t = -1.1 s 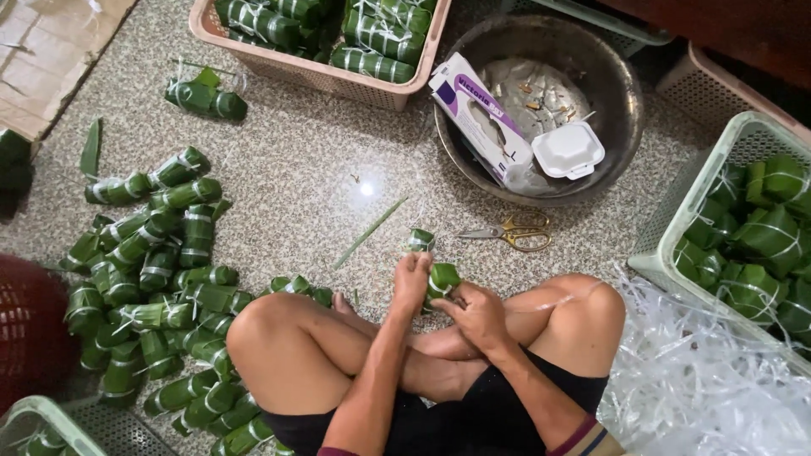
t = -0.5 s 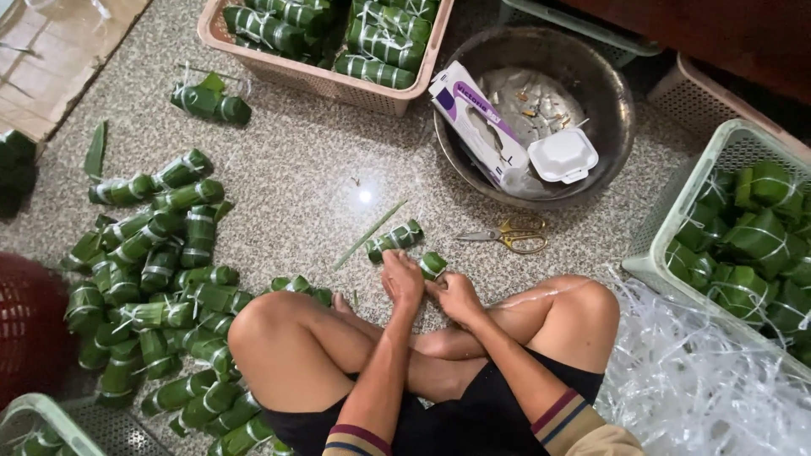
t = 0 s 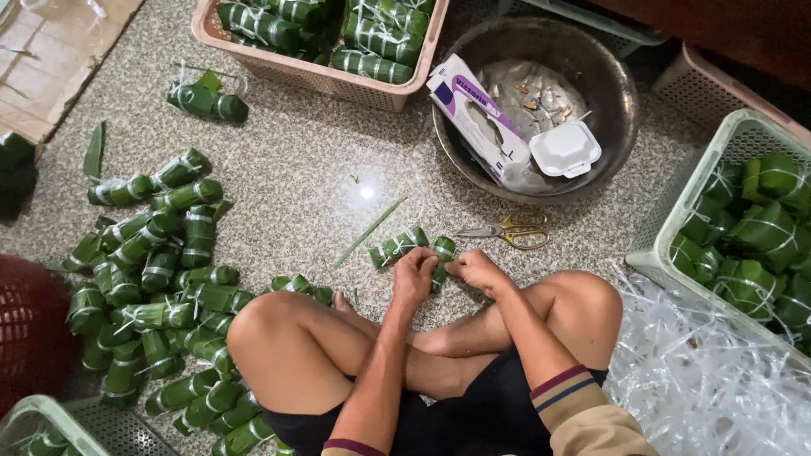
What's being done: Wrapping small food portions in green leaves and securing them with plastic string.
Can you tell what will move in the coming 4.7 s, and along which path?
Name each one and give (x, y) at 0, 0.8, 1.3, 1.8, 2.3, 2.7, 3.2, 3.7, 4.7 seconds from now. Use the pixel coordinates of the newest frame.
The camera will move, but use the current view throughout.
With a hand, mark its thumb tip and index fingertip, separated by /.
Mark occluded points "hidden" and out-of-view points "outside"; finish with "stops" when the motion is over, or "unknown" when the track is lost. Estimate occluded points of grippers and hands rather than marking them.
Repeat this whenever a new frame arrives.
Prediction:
green leaf-wrapped roll: (441, 260) (445, 256) (441, 257) (446, 259) (454, 273) (446, 274) (438, 278) (435, 269) (433, 266)
white plastic string: (446, 265) (467, 245) (449, 255) (451, 264) (449, 261) (441, 264) (432, 269) (428, 277) (436, 269)
left hand: (435, 261)/(436, 257) (449, 262)/(451, 267) (447, 258)/(449, 262) (452, 268)/(449, 264) (446, 266)/(441, 274) (444, 262)/(441, 271) (436, 265)/(433, 271) (423, 268)/(422, 269) (437, 266)/(430, 262)
right hand: (445, 267)/(450, 275) (478, 205)/(482, 203) (452, 261)/(446, 252) (459, 271)/(459, 273) (453, 249)/(442, 253) (442, 266)/(432, 269) (433, 270)/(435, 274) (444, 272)/(449, 273) (440, 276)/(450, 283)

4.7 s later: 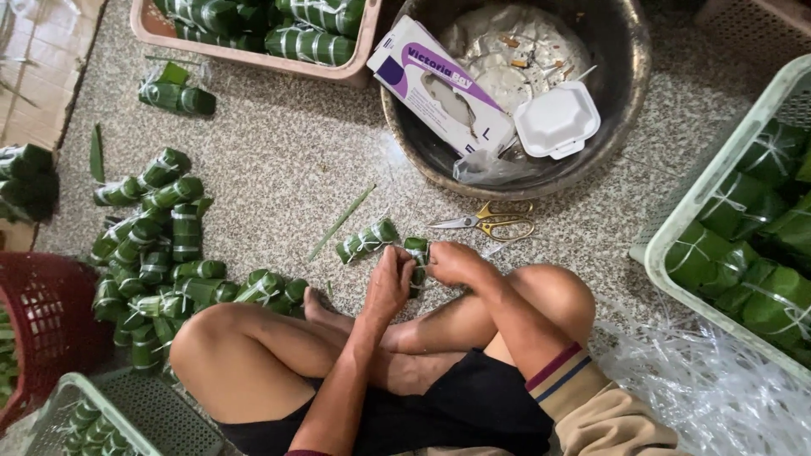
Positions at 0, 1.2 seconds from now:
right hand: (426, 269)/(440, 274) (421, 265)/(417, 254)

